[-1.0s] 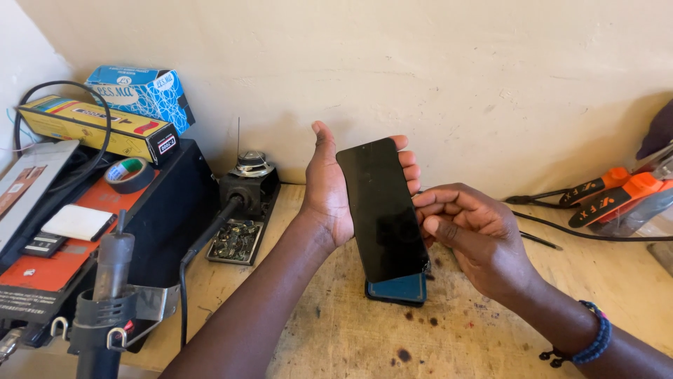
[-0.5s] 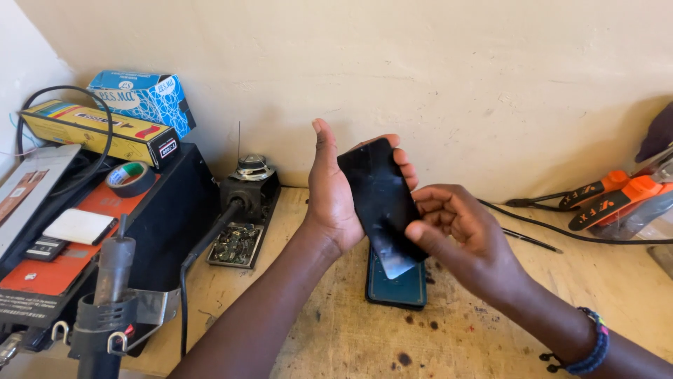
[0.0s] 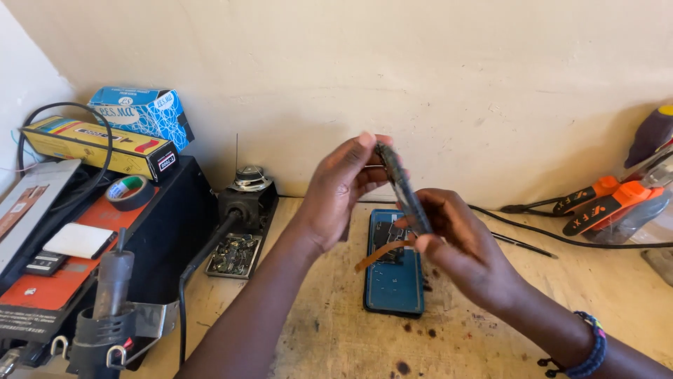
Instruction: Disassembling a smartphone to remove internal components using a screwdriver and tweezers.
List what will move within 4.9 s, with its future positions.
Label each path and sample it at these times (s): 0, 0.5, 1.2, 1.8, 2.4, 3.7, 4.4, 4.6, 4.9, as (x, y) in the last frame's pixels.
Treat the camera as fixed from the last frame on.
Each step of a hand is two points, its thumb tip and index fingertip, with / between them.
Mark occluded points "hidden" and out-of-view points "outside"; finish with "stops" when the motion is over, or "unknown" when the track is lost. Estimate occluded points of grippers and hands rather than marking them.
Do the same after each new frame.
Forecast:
black smartphone with its back removed: (405, 195) (414, 214) (420, 211) (417, 214) (416, 216) (420, 210) (412, 207) stops
left hand: (365, 140)/(394, 151) (387, 164)/(393, 156) (404, 184)/(417, 192) (409, 189)/(408, 205) (407, 189)/(406, 204) (393, 184)/(396, 215) (386, 180)/(393, 210) stops
right hand: (421, 241)/(409, 202) (436, 220)/(406, 202) (444, 223)/(419, 222) (444, 226)/(418, 220) (442, 229)/(414, 204) (441, 224)/(417, 200) (428, 221)/(409, 194) stops

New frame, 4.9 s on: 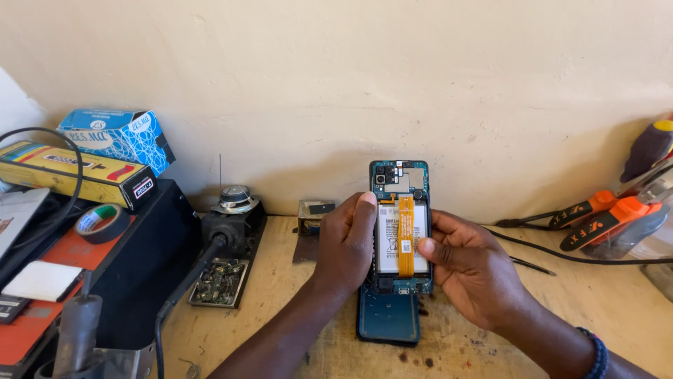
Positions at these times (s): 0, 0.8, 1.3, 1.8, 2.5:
black smartphone with its back removed: (401, 227) (401, 223) (414, 209) (415, 205) (366, 218)
left hand: (369, 198)/(378, 231) (368, 196)/(379, 227) (374, 196)/(388, 175) (401, 210)/(408, 165) (362, 187)/(384, 178)
right hand: (419, 241)/(397, 213) (420, 242)/(398, 213) (430, 233)/(417, 199) (426, 235)/(417, 197) (425, 216)/(417, 211)

